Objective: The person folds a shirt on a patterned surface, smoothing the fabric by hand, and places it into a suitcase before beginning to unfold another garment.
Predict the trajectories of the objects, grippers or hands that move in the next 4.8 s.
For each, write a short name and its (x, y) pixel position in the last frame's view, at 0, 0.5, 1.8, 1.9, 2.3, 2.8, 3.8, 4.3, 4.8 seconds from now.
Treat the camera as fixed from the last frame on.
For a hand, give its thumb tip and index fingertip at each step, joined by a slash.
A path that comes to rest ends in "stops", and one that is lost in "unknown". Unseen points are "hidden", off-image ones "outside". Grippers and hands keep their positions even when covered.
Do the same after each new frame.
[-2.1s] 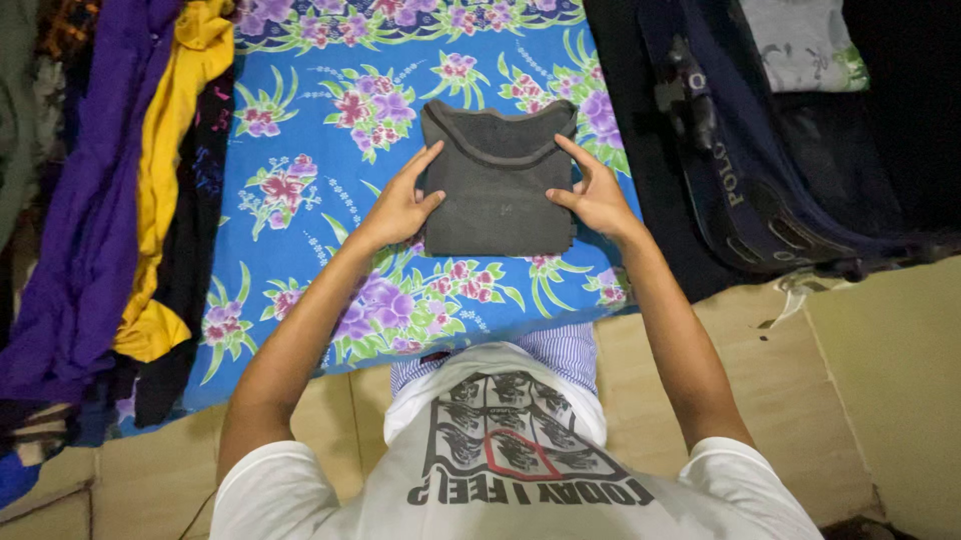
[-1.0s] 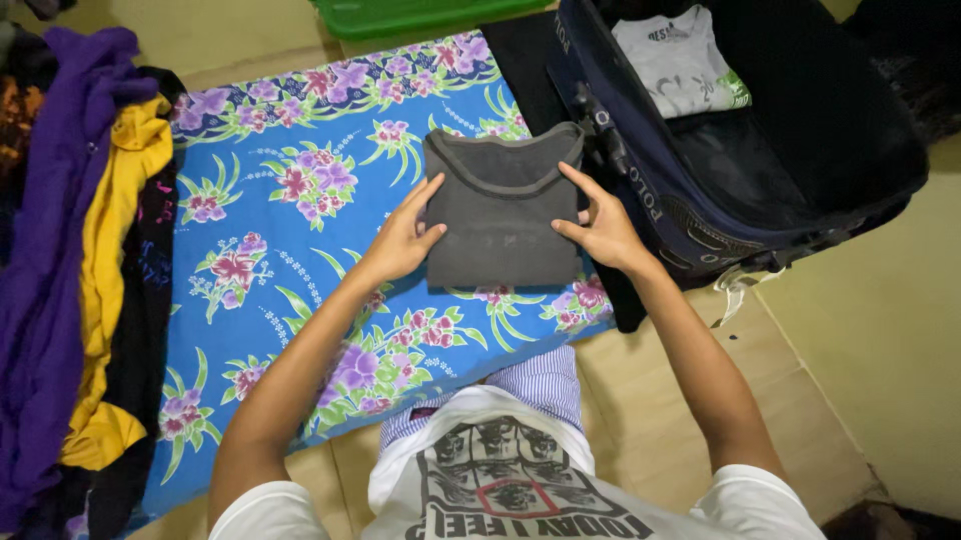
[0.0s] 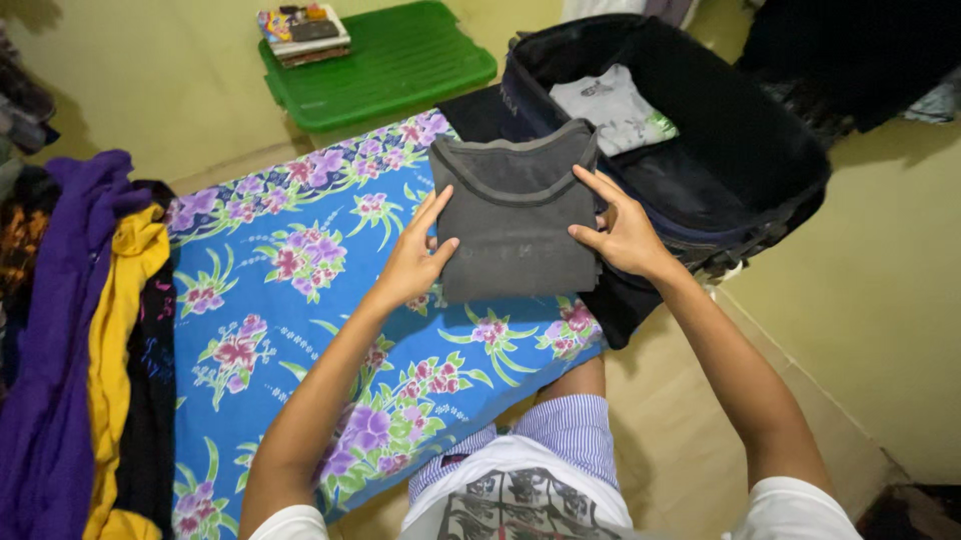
folded dark gray shirt: (515, 218) (579, 176) (695, 101) (688, 95) (669, 76) (644, 80) (623, 92) (643, 104) (643, 104)
left hand: (455, 243)/(449, 187) (518, 198)/(517, 139) (636, 133)/(648, 82) (628, 128)/(641, 80) (618, 104)/(622, 68) (600, 94)/(604, 74) (587, 104)/(580, 97) (607, 50)/(600, 41) (542, 100)/(539, 100)
right hand: (573, 234)/(577, 168) (637, 191)/(646, 125) (746, 89)/(734, 44) (738, 79)/(727, 37) (719, 56)/(696, 20) (697, 58)/(673, 28) (659, 92)/(656, 62) (652, 65)/(662, 52) (578, 98)/(585, 93)

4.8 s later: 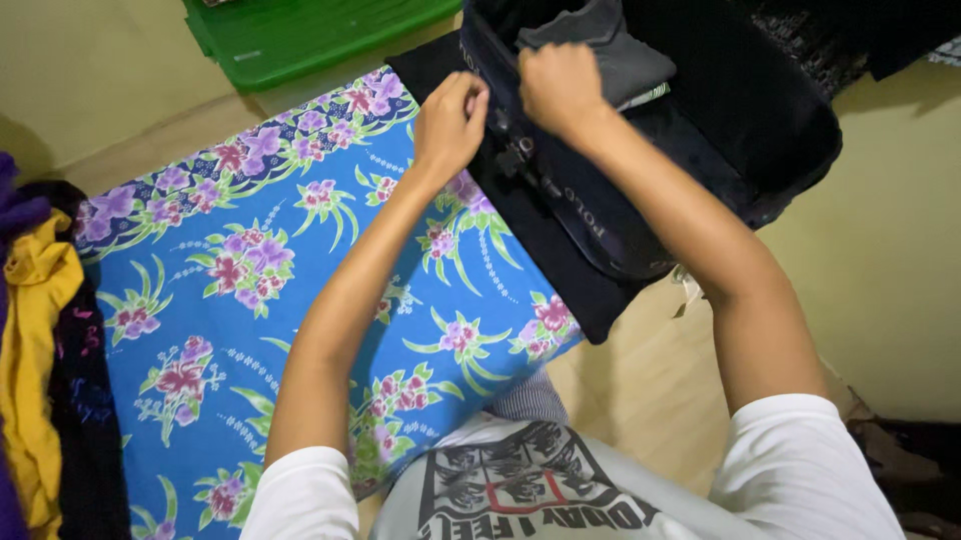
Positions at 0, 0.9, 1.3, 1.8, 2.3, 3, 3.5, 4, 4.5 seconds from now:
purple T-shirt with wing logo: (12, 240) (12, 240) (12, 240) (12, 240) (12, 240) (12, 240) (12, 240) outside outside
left hand: (483, 94)/(480, 94) (351, 302)/(351, 298) (342, 330)/(341, 323) (359, 361)/(356, 353) (325, 409)/(321, 403) (120, 524)/(106, 525) outside outside outside
right hand: (530, 83)/(537, 76) (454, 260)/(460, 254) (455, 282)/(458, 274) (450, 331)/(443, 316) (424, 355)/(411, 345) (235, 349)/(191, 344) (58, 340)/outside outside (33, 264)/outside

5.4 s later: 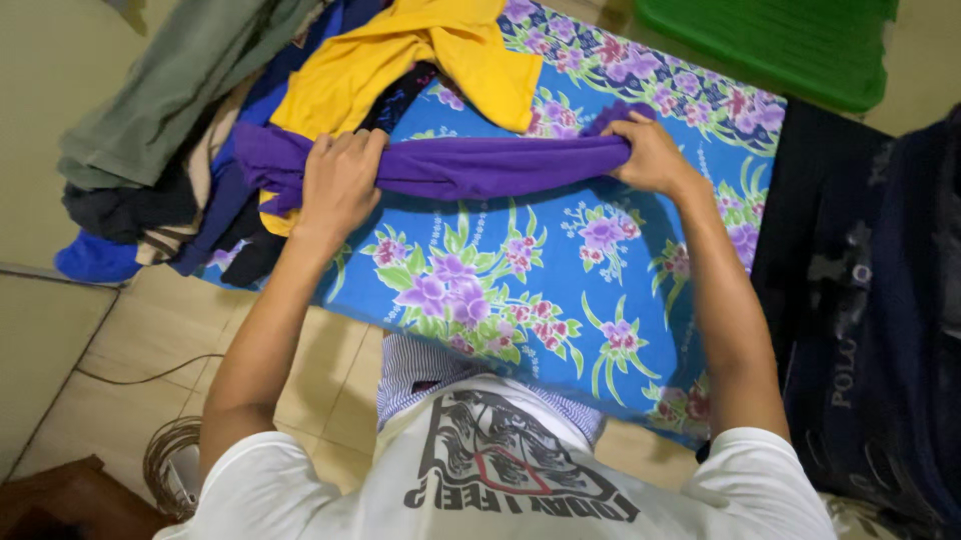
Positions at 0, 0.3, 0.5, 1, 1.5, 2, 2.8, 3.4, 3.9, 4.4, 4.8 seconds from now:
purple T-shirt with wing logo: (480, 165) (548, 182) (585, 202) (602, 220) (591, 208) (591, 208) (591, 208) (591, 208) (597, 211) (588, 215) (571, 222)
yellow garment: (368, 67) (368, 67) (368, 67) (368, 67) (357, 65) (350, 47) (339, 60) (315, 81) stops
left hand: (368, 169)/(379, 149) (440, 184)/(438, 155) (483, 199)/(483, 178) (521, 201)/(521, 161) (472, 69)/(482, 55) (444, 2)/outside outside (524, 97)/(520, 92) (539, 163)/(533, 147) (490, 218)/(497, 188) (420, 222)/(441, 200)
right hand: (599, 167)/(601, 146) (660, 216)/(673, 192) (700, 228)/(708, 221) (691, 213)/(714, 218) (528, 107)/(540, 74) outside outside (563, 93)/(564, 85) (680, 219)/(690, 208) (686, 307)/(726, 262) (696, 339)/(693, 305)

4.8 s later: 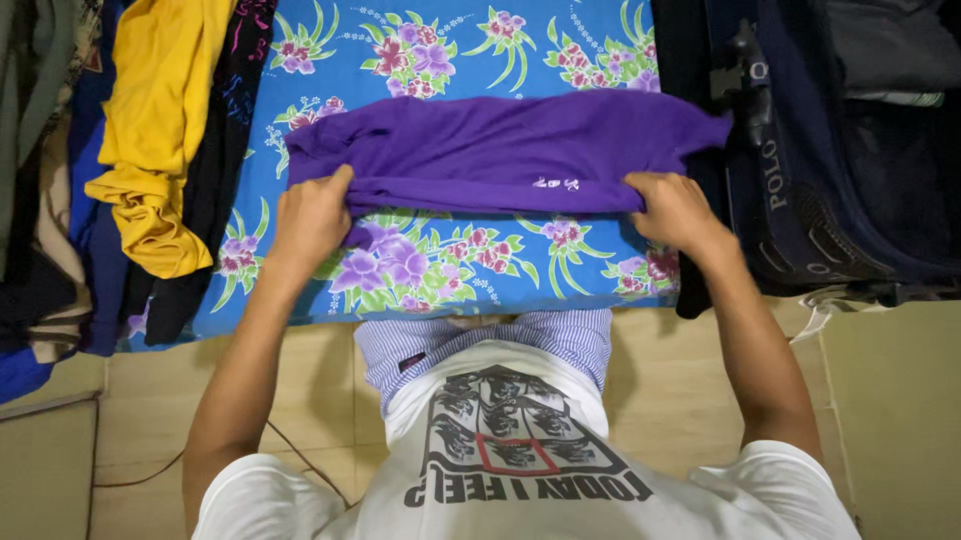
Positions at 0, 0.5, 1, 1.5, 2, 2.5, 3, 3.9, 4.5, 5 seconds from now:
purple T-shirt with wing logo: (495, 153) (487, 127) (492, 86) (496, 83) (492, 71) (482, 82) (484, 116) (489, 135) (481, 151) (488, 144)
left hand: (336, 201)/(347, 172) (299, 64)/(307, 44) outside outside (376, 76)/(368, 55) (376, 200)/(358, 180) (341, 212)/(337, 209) (316, 234)/(299, 230) (269, 260)/(281, 252) (330, 192)/(317, 177)
right hand: (638, 210)/(624, 180) (657, 101)/(650, 59) outside outside (651, 102)/(668, 79) (617, 191)/(644, 166) (671, 209)/(666, 209) (672, 214)/(688, 192) (712, 255)/(703, 226) (642, 183)/(655, 162)

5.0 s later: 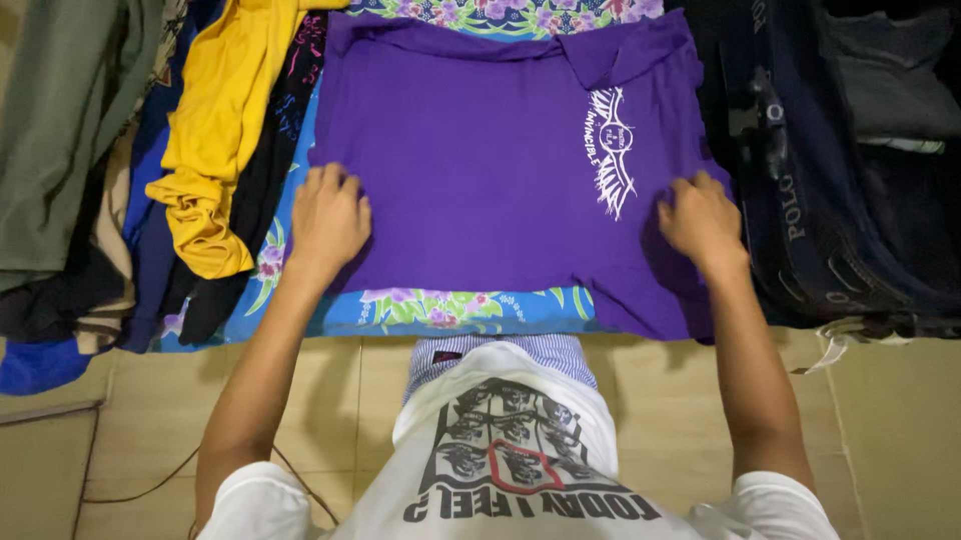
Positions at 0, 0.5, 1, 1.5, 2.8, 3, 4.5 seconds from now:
purple T-shirt with wing logo: (510, 165) (510, 165) (520, 138) (509, 157) (510, 152) (511, 140) (520, 159)
left hand: (366, 202)/(355, 187) (417, 66)/(405, 51) outside outside outside outside (594, 51)/(589, 22)
right hand: (662, 207)/(675, 188) (634, 78)/(632, 29) outside outside outside outside (713, 140)/(714, 127)

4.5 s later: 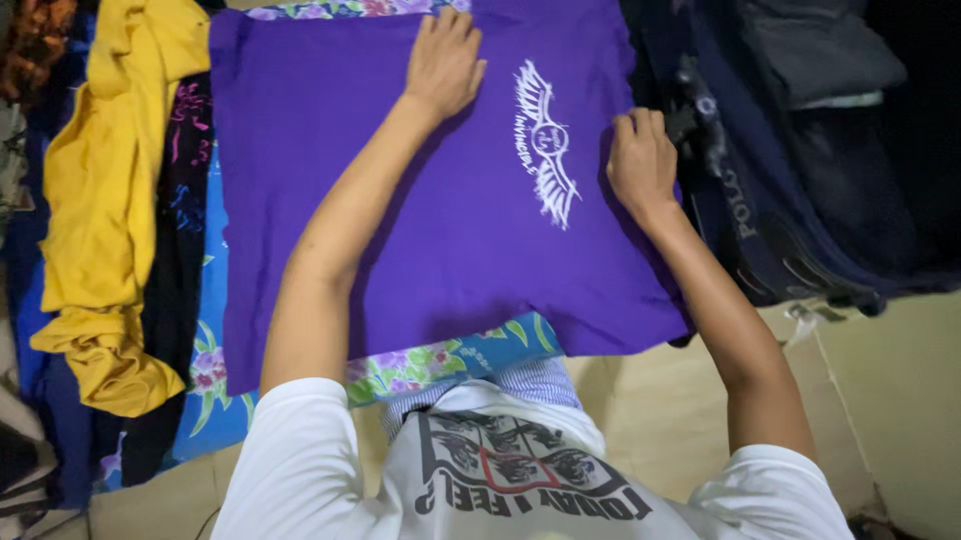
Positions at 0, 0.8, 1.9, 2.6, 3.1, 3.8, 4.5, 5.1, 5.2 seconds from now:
purple T-shirt with wing logo: (435, 187) (386, 179) (413, 172) (413, 172) (413, 172) (413, 172) (415, 171) (411, 179) (409, 181)
left hand: (482, 64)/(470, 35) (597, 82)/(598, 78) (514, 177)/(493, 128) (285, 245)/(248, 207) (299, 249)/(253, 210) (315, 245)/(272, 203) (536, 304)/(551, 292) (545, 307)/(540, 295) (543, 309)/(538, 296)
right hand: (619, 137)/(618, 124) (618, 169)/(619, 136) (595, 207)/(613, 160) (452, 212)/(475, 162) (355, 246)/(356, 187) (609, 223)/(632, 176) (652, 285)/(668, 249) (672, 308)/(669, 285) (672, 303)/(669, 291)

